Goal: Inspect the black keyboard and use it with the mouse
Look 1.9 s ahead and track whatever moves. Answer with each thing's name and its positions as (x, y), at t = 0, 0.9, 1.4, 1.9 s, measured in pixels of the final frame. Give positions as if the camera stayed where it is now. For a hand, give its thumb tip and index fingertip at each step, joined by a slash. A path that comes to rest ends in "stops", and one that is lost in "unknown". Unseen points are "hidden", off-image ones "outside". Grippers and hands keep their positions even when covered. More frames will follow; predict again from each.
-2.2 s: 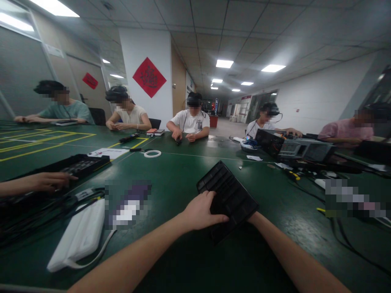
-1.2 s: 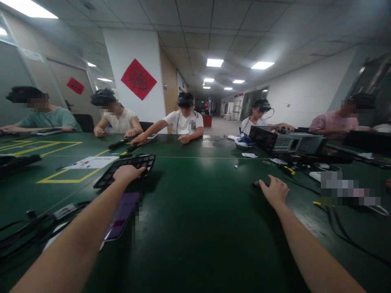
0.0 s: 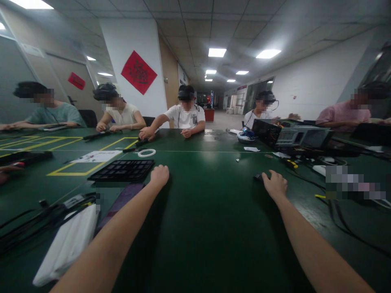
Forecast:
left hand: (165, 171)/(165, 172) (147, 149)/(147, 150) unknown
right hand: (265, 173)/(270, 171) (263, 174)/(269, 171) (262, 174)/(268, 172) (254, 180)/(255, 173)

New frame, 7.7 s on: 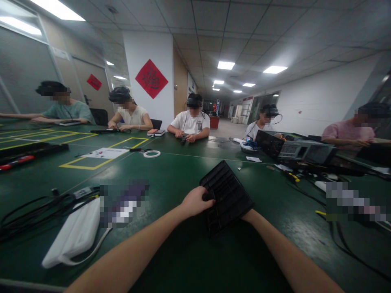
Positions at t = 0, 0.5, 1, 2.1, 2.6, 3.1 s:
black keyboard: (225, 197) (228, 200) (219, 189) (129, 169) hidden hidden
left hand: (214, 202)/(209, 198) (215, 203)/(209, 201) (209, 191)/(201, 194) (137, 167)/(127, 171) unknown

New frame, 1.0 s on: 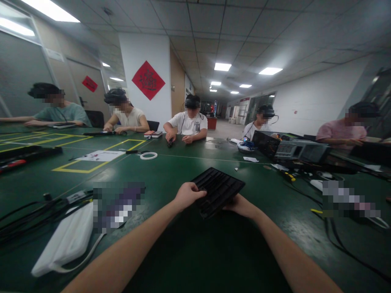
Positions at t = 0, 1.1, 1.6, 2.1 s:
black keyboard: (216, 190) (125, 172) hidden hidden
left hand: (206, 193)/(198, 196) (133, 171)/(123, 174) unknown
right hand: (222, 209)/(217, 195) (256, 187)/(265, 181) (256, 187)/(264, 183) (251, 189)/(254, 184)

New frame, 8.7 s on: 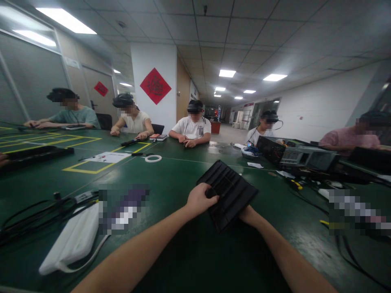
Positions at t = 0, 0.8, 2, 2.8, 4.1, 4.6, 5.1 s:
black keyboard: (227, 194) (123, 176) (122, 176) (122, 176) (122, 175) (121, 175) hidden
black computer mouse: hidden (227, 206) (264, 197) (256, 196) stops
left hand: (216, 196)/(211, 191) (136, 172)/(127, 176) (211, 203)/(210, 201) (209, 200)/(207, 206) (129, 176)/(119, 177) (134, 175)/(119, 179) unknown
right hand: (227, 211)/(223, 198) (227, 212)/(223, 197) (261, 198)/(264, 192) (255, 198)/(254, 191) stops

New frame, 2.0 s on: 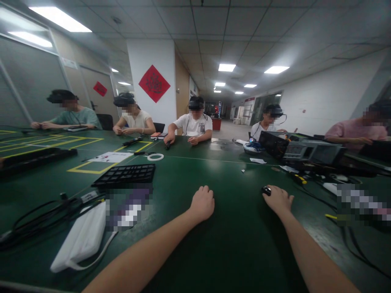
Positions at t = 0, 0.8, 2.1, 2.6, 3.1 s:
black computer mouse: (267, 191) (259, 190) stops
left hand: (214, 199)/(213, 197) (213, 196)/(211, 201) (132, 174)/(122, 175) (137, 174)/(122, 177) unknown
right hand: (265, 192)/(268, 186) (259, 193)/(257, 186) stops

